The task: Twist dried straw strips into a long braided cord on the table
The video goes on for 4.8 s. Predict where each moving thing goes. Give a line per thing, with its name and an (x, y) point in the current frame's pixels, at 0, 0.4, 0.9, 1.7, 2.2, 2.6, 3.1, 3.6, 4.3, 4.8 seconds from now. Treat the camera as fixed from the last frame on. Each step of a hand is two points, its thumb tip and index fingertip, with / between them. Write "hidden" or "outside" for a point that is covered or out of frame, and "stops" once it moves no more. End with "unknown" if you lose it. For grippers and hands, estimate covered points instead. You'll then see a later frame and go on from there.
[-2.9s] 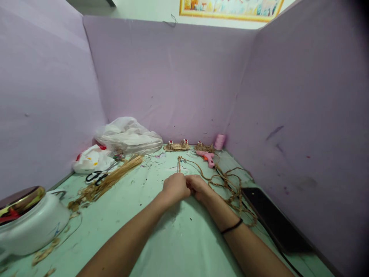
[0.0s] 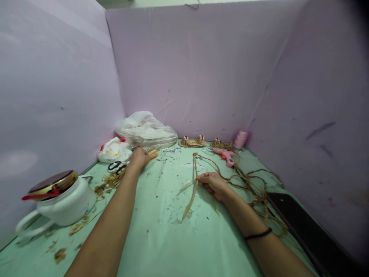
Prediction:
dried straw strip: hidden hidden hidden (158, 165) (179, 190) (179, 182) (184, 186) (184, 185) (179, 194) (179, 191)
left hand: (148, 159)/(148, 158) (146, 158)/(146, 158) (146, 162)/(145, 161) (160, 161)/(158, 164) (174, 189)/(177, 188) (186, 179)/(186, 180) (192, 185)/(194, 184) (186, 185)/(188, 183) (189, 185)/(185, 187) (188, 180)/(190, 179)

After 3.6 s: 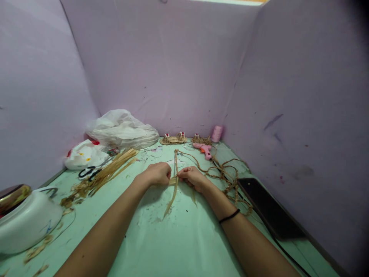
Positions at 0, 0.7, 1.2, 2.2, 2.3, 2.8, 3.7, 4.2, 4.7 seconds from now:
dried straw strip: (164, 184) (158, 193) (159, 191) (159, 196) (160, 197) (164, 201) (159, 198) stops
left hand: (165, 183)/(168, 181) (169, 183)/(164, 185) (168, 178)/(170, 177) (174, 175)/(173, 176) (173, 175)/(173, 177) (175, 174)/(175, 177) (174, 174)/(172, 173) (174, 175)/(175, 174) (172, 177)/(174, 175)

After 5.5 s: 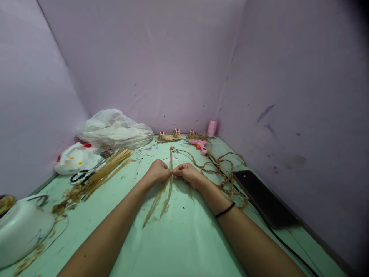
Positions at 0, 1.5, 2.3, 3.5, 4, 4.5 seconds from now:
dried straw strip: (156, 200) (190, 196) (192, 204) hidden hidden hidden

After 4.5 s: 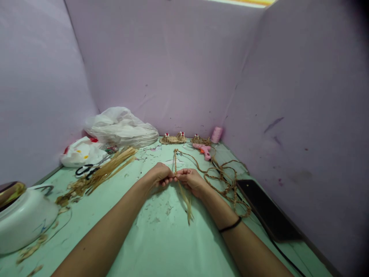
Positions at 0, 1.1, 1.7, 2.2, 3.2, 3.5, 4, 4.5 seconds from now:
right hand: (176, 177)/(177, 177) (192, 194)/(194, 198) (191, 199)/(193, 202) (192, 200)/(193, 203) (187, 187)/(188, 192) (188, 189)/(189, 192) (185, 176)/(184, 181) (181, 181)/(182, 185)

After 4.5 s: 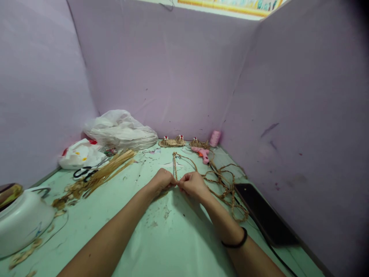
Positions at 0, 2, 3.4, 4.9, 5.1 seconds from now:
left hand: (175, 184)/(173, 184) (184, 196)/(182, 191) (172, 184)/(169, 185) (180, 191)/(179, 191) (171, 178)/(173, 182)

